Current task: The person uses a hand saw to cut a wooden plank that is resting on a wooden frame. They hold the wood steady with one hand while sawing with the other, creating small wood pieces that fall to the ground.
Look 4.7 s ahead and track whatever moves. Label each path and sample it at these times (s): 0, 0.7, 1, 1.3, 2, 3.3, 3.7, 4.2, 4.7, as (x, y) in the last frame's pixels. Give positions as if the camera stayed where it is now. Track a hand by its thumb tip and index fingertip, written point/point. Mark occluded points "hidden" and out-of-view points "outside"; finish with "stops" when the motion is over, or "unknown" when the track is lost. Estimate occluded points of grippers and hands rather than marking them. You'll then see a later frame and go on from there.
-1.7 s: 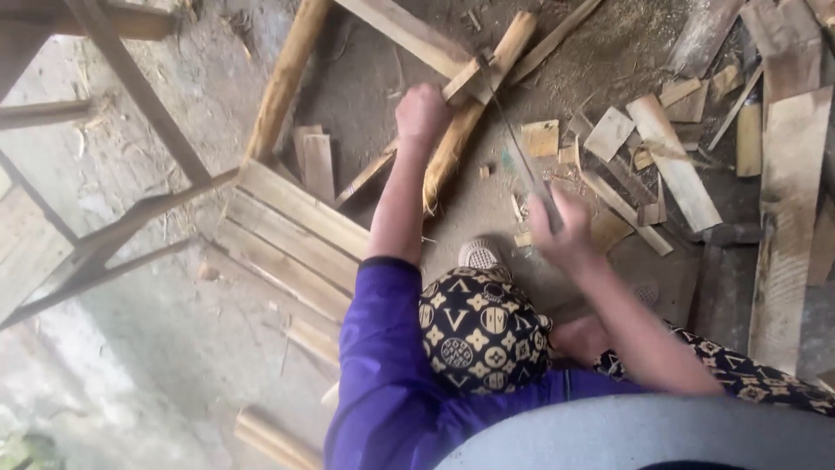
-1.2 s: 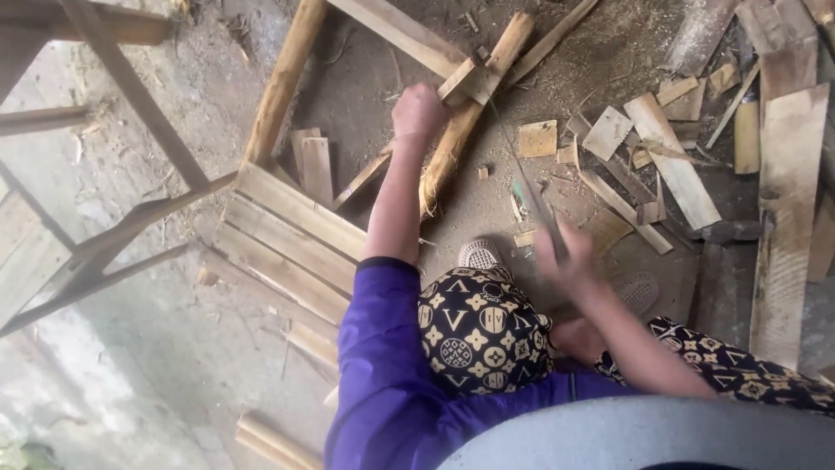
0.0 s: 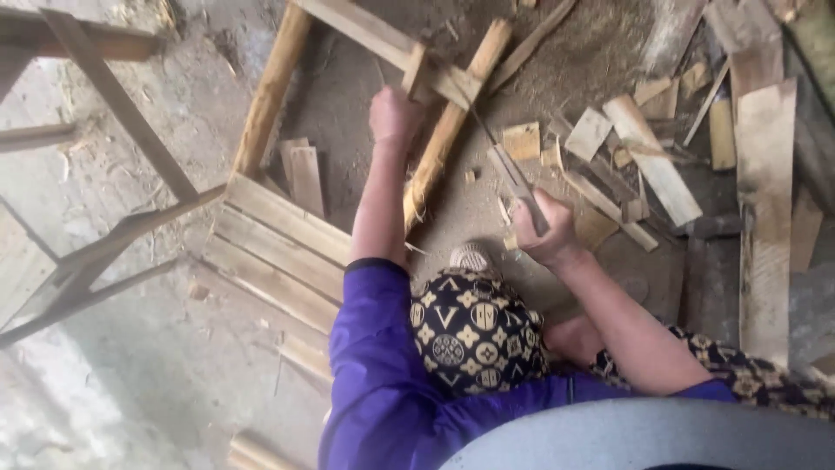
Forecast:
hand saw with wooden handle: (492, 141) (522, 160) (523, 168) (511, 174) (491, 131) (515, 170) (496, 139) (536, 136) (542, 135)
narrow wooden plank: (395, 124) (394, 139) (400, 145) stops
left hand: (421, 93)/(405, 108) (443, 106)/(431, 111) (439, 108)/(430, 115) (428, 109)/(426, 114) (450, 107)/(430, 119) (442, 109)/(426, 119) (420, 101)/(410, 110) (458, 103)/(428, 98) (459, 114)/(431, 98)
right hand: (527, 206)/(524, 225) (562, 238)/(572, 260) (553, 239)/(558, 264) (541, 244)/(533, 253) (536, 212)/(547, 234) (544, 251)/(532, 246) (545, 192)/(546, 206) (616, 215)/(610, 229) (626, 218)/(625, 239)

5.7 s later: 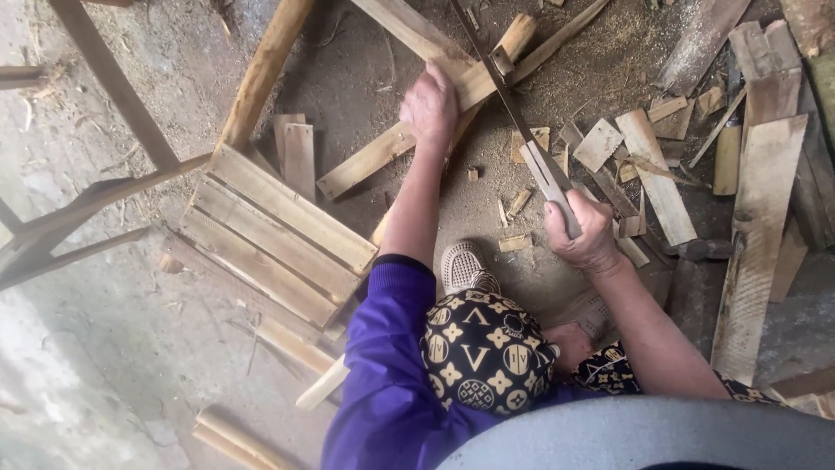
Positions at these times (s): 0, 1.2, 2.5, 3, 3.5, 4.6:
hand saw with wooden handle: (517, 117) (520, 121) (511, 122) (507, 94) (508, 105) (556, 188)
right hand: (554, 205)/(563, 222) (556, 201)/(563, 218) (543, 206)/(537, 224) (530, 170)/(524, 175) (540, 188)/(535, 208) (610, 302)/(622, 307)

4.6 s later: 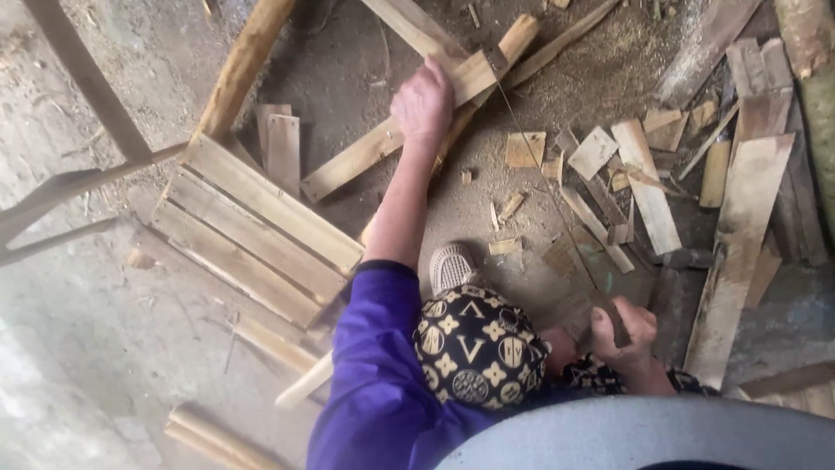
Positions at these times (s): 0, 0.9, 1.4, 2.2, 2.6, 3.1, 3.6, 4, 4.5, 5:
hand saw with wooden handle: (551, 196) (554, 188) (553, 187) (561, 189) (531, 171) (546, 168) (562, 152) (510, 122) (509, 130) (513, 124)
narrow wooden plank: (399, 128) (398, 128) (370, 98) (382, 113) (376, 110) (384, 113) (384, 116) (385, 113) (382, 115) (387, 121)
left hand: (429, 56)/(441, 88) (428, 52)/(441, 82) (400, 15)/(419, 50) (409, 34)/(426, 76) (407, 28)/(427, 67) (409, 31)/(427, 73) (413, 44)/(429, 78) (416, 44)/(429, 79) (408, 52)/(425, 84) (417, 53)/(424, 74)
right hand: (600, 313)/(611, 319) (605, 309)/(603, 323) (605, 294)/(608, 306) (616, 285)/(614, 304) (579, 285)/(580, 302) (592, 282)/(601, 290) (601, 245)/(601, 262) (547, 208)/(550, 221) (545, 212)/(544, 232) (543, 199)/(544, 211)

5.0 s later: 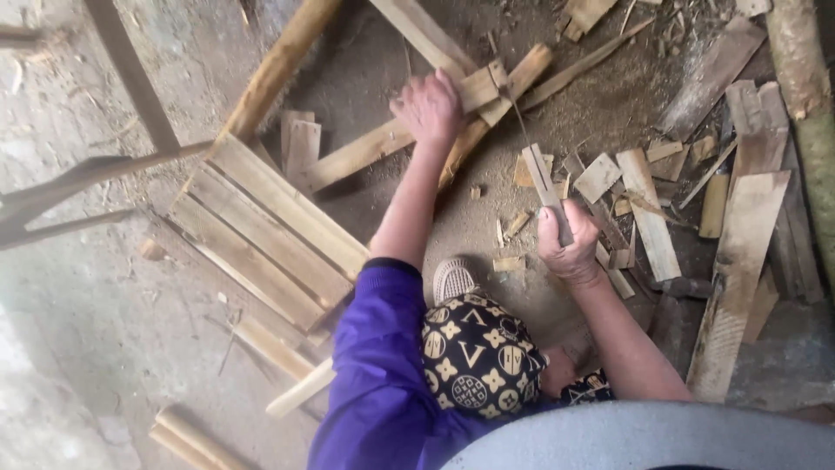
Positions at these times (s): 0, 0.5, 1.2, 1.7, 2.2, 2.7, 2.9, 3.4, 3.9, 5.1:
hand saw with wooden handle: (526, 137) (510, 129) (500, 148) (518, 184) (519, 175) (519, 173) (511, 146) (546, 183) (549, 181) (522, 138)
narrow wooden plank: (404, 129) (398, 128) (394, 124) (390, 109) (393, 136) (391, 132) (391, 126) (416, 137) (413, 140) (398, 115)
left hand: (438, 67)/(443, 88) (441, 67)/(451, 101) (445, 76)/(451, 102) (439, 57)/(445, 84) (427, 66)/(437, 94) (422, 59)/(436, 97) (410, 52)/(429, 90) (465, 88)/(453, 87) (451, 71)/(455, 94) (443, 56)/(442, 95)
right hand: (551, 210)/(551, 222) (538, 206)/(538, 217) (508, 227)/(513, 232) (538, 287)/(536, 291) (549, 269)/(556, 275) (547, 249)/(546, 267) (539, 223)/(538, 239) (577, 272)/(579, 284) (587, 259)/(590, 264) (542, 203)/(542, 204)

